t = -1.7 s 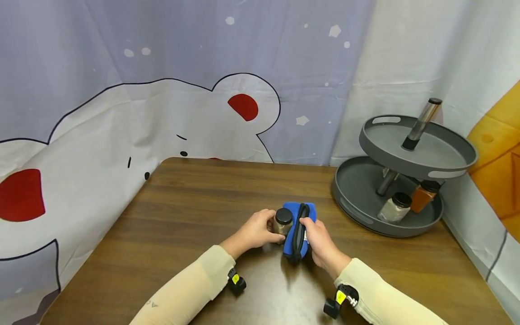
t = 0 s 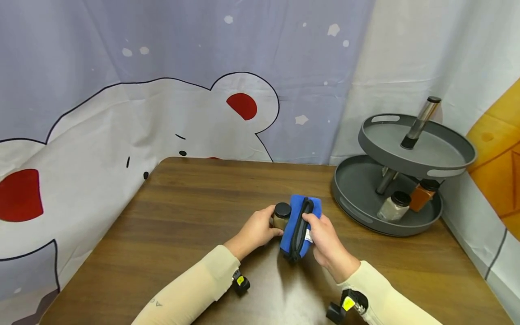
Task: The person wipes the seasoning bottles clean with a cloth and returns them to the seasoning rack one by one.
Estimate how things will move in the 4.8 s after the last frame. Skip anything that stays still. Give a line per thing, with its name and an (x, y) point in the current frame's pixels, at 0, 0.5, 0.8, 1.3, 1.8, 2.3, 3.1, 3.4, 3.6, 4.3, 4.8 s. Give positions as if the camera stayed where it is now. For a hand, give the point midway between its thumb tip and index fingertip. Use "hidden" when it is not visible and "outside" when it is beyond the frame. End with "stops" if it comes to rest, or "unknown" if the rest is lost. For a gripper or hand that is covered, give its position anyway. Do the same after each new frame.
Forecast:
tan seasoning jar with black lid: (281, 218) (282, 217) (284, 217) (281, 219) (281, 224) (282, 226) stops
blue cloth with black trim: (300, 226) (296, 232) (299, 230) (304, 223) (309, 223) (304, 231) (299, 229) (295, 230) (295, 237) (297, 233) (298, 231)
right hand: (301, 213) (297, 219) (300, 216) (304, 206) (309, 208) (303, 215) (298, 215) (294, 218) stops

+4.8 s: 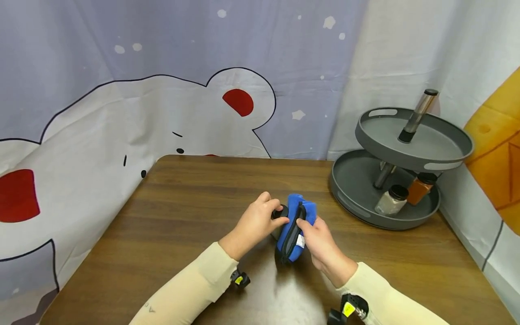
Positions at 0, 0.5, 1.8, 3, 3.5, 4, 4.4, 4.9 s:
tan seasoning jar with black lid: (278, 225) (278, 223) (283, 195) (286, 196) (283, 198) (289, 199) (284, 228) (286, 235)
blue cloth with black trim: (296, 227) (292, 233) (305, 216) (306, 217) (307, 216) (318, 190) (296, 202) (296, 205)
left hand: (284, 216) (284, 215) (284, 192) (288, 195) (286, 196) (291, 206) (295, 216) (298, 223)
right hand: (294, 216) (293, 222) (310, 202) (312, 203) (313, 199) (315, 183) (295, 202) (294, 204)

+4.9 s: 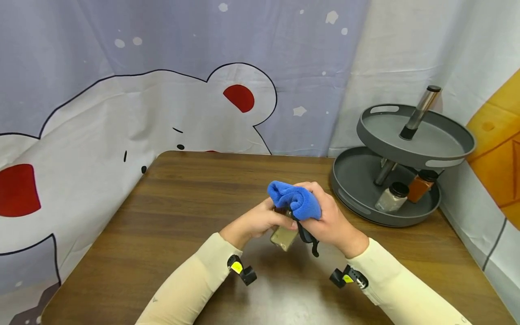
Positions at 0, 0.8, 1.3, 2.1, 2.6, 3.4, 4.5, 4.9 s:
tan seasoning jar with black lid: (286, 232) (276, 205) (268, 201) (266, 198) (267, 195) (274, 196) (283, 196) (315, 167)
blue cloth with black trim: (297, 202) (358, 210) (366, 222) (357, 269) (362, 272) (362, 277) stops
left hand: (298, 220) (281, 204) (272, 200) (272, 197) (272, 194) (280, 193) (286, 194) (279, 192)
right hand: (294, 201) (357, 195) (370, 223) (346, 286) (337, 288) (314, 197) (280, 184) (314, 156)

